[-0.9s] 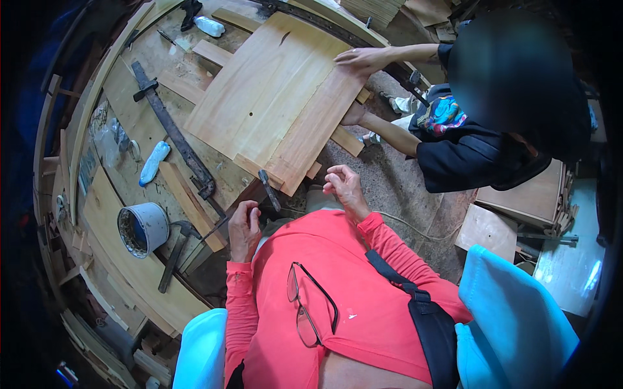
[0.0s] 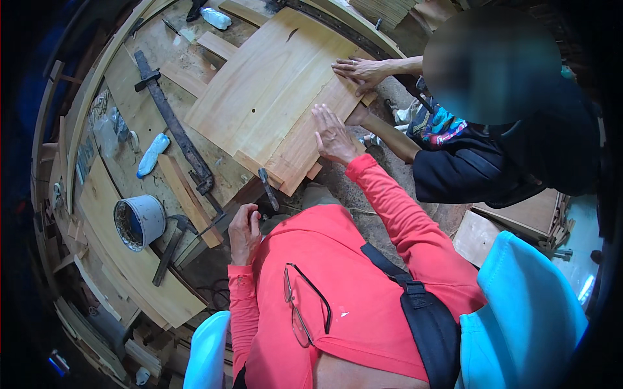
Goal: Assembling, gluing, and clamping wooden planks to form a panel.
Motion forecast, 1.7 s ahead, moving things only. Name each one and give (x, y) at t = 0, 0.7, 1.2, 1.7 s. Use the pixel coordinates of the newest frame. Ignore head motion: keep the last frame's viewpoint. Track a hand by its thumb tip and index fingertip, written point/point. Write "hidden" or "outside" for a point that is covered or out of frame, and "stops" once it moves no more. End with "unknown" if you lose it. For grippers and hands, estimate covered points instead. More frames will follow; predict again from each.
right hand: (319, 133)/(316, 109) (315, 130)/(308, 107) (321, 142)/(319, 122) (310, 174)/(308, 151)

